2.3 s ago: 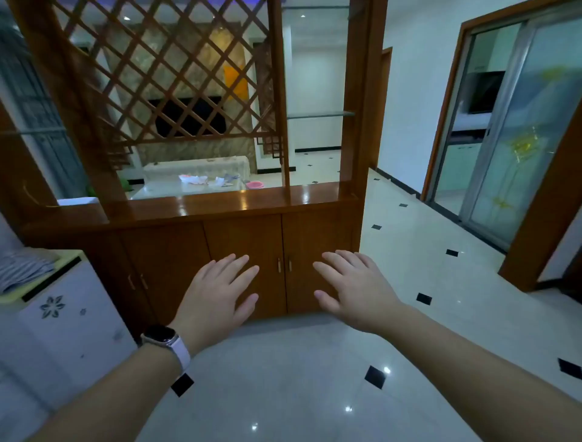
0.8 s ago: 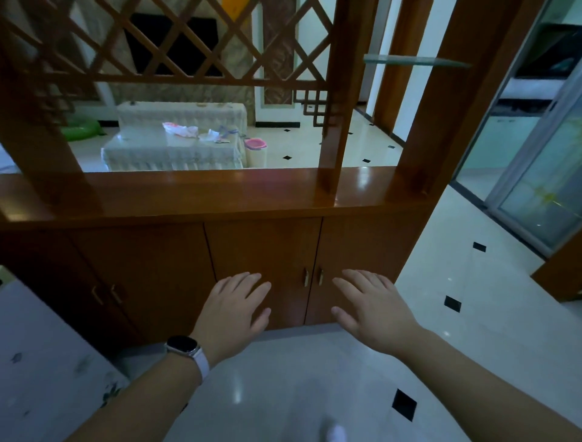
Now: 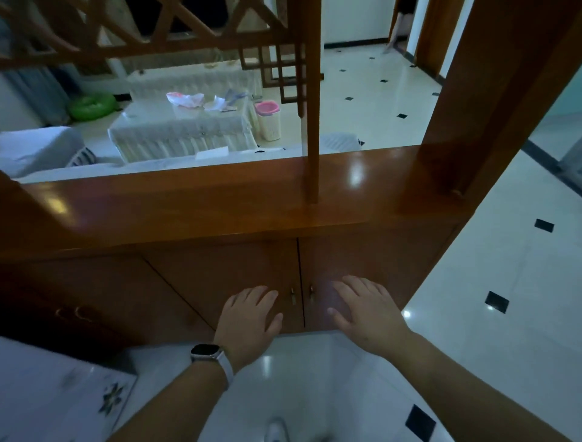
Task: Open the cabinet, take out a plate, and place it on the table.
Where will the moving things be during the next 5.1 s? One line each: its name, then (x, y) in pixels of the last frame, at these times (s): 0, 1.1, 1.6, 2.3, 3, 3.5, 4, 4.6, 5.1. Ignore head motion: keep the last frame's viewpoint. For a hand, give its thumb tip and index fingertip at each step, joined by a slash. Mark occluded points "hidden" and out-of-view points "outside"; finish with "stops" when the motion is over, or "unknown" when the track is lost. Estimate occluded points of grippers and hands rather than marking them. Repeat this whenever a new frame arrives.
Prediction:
brown wooden cabinet door: (235, 284) (236, 293) (238, 293) (220, 302) (193, 318) (186, 338) (182, 350) (179, 353) (168, 352)
brown wooden cabinet door: (364, 275) (375, 281) (380, 279) (398, 285) (414, 312) (420, 314) (426, 323) stops
left hand: (278, 316)/(273, 298) (295, 293)/(296, 298) (295, 297)/(297, 300) (291, 342)/(288, 346) (254, 401)/(245, 409) (187, 431)/(179, 428) outside/(120, 414) outside/(119, 405) (101, 436)/(94, 394)
right hand: (330, 309)/(334, 286) (308, 293)/(307, 298) (311, 298)/(310, 303) (321, 343)/(325, 339) (357, 383)/(367, 393) (403, 399)/(422, 398) (466, 421)/(485, 400) (361, 376)/(364, 342) (245, 372)/(250, 344)

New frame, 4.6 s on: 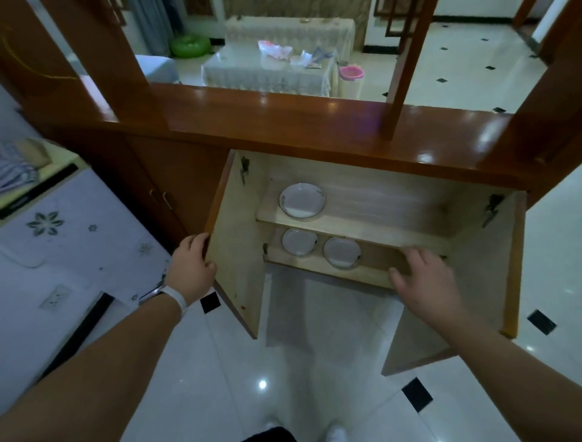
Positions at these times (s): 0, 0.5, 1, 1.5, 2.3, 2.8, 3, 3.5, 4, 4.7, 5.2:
brown wooden cabinet door: (236, 242) (228, 240) (211, 208) (211, 208) (211, 208) (211, 208) (211, 208) (211, 208) (211, 208) hidden hidden
white plate with 'Life' print: (302, 200) (302, 200) (302, 200) (302, 200) (302, 200) (302, 203) (302, 206) (303, 219) (344, 241) outside hidden
left hand: (214, 263)/(206, 235) (191, 250)/(190, 224) (210, 231)/(216, 213) (255, 219)/(257, 211) (284, 207)/(280, 207) (282, 204)/(283, 204) (282, 209)/(285, 203) (277, 222)/(280, 208) (305, 245)/(319, 216) outside unknown
right hand: (393, 271)/(403, 251) (296, 247)/(303, 232) (266, 230)/(273, 218) (290, 224)/(299, 217) (311, 207)/(317, 210) (316, 208)/(318, 207) (319, 213)/(320, 207) (323, 233)/(326, 224) (371, 273)/(376, 257) outside unknown

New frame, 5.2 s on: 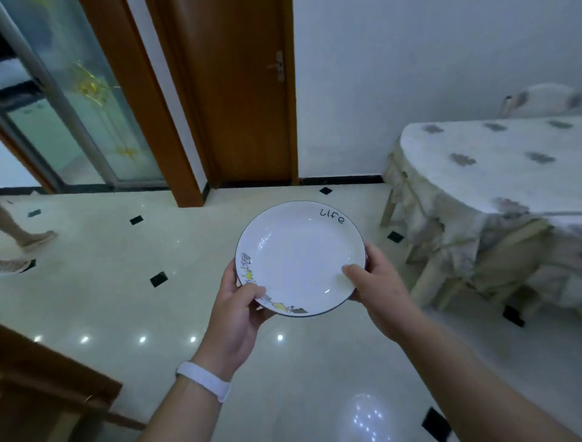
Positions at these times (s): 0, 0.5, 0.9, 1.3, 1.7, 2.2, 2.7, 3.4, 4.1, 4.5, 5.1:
white plate with 'Life' print: (300, 259) (401, 206) (420, 173) (488, 183) outside outside outside outside outside outside outside
left hand: (265, 293)/(262, 254) (361, 227)/(368, 199) (385, 189)/(397, 169) (445, 196)/(461, 178) (550, 206)/(572, 186) outside outside outside outside outside outside
right hand: (346, 271)/(339, 247) (437, 233)/(438, 211) (453, 206)/(461, 186) (523, 222)/(537, 203) outside outside outside outside outside outside outside

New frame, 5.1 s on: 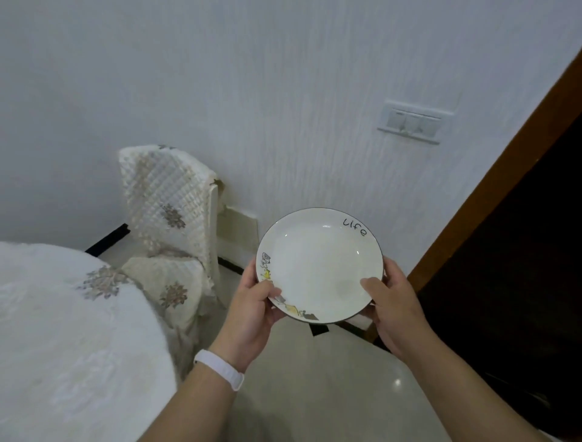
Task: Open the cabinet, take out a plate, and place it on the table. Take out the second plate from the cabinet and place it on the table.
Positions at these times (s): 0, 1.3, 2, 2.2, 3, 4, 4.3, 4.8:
white plate with 'Life' print: (319, 265) (138, 225) (34, 261) (21, 284) (20, 332) (10, 337) stops
left hand: (279, 297)/(283, 256) (125, 246)/(103, 229) (6, 289)/outside (2, 311)/outside (23, 347)/outside outside outside outside
right hand: (363, 282)/(362, 254) (174, 208)/(157, 193) (73, 235)/(49, 228) (57, 253)/(30, 249) (38, 290)/(13, 299) outside outside outside

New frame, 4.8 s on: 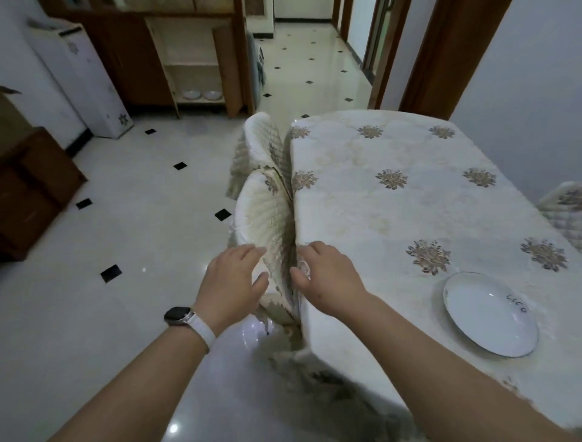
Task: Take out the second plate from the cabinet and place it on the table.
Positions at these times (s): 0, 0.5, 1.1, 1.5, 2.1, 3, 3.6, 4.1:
left hand: (264, 275)/(261, 254) (100, 284)/(107, 264) (79, 218)/(77, 211) (93, 179)/(90, 172) (82, 133)/(85, 133) (115, 91)/(118, 93) (124, 66)/(124, 67) (118, 44)/(120, 46)
right hand: (294, 268)/(300, 254) (152, 264)/(164, 246) (131, 208)/(139, 201) (136, 164)/(144, 159) (120, 126)/(129, 123) (145, 88)/(152, 87) (149, 62)/(155, 62) (138, 43)/(145, 43)

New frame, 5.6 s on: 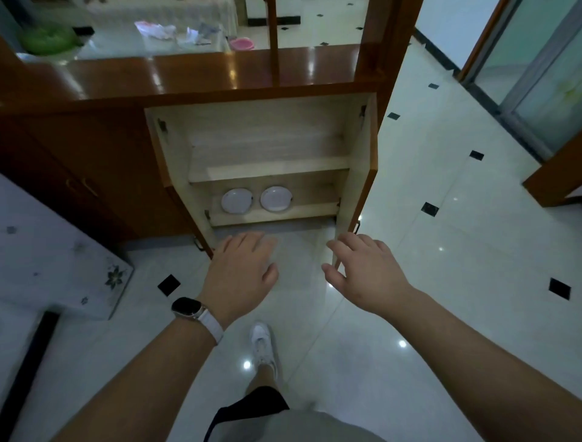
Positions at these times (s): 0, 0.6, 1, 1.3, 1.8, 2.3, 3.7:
left hand: (270, 266)/(267, 246) (272, 154)/(274, 152) (267, 141)/(271, 141) (264, 164)/(267, 159) (265, 200)/(262, 201) (265, 209)/(261, 210) (261, 215)/(263, 210)
right hand: (325, 263)/(330, 246) (298, 154)/(308, 155) (295, 143)/(304, 145) (288, 161)/(297, 168) (287, 199)/(293, 198) (293, 204)/(298, 201) (293, 217)/(293, 212)

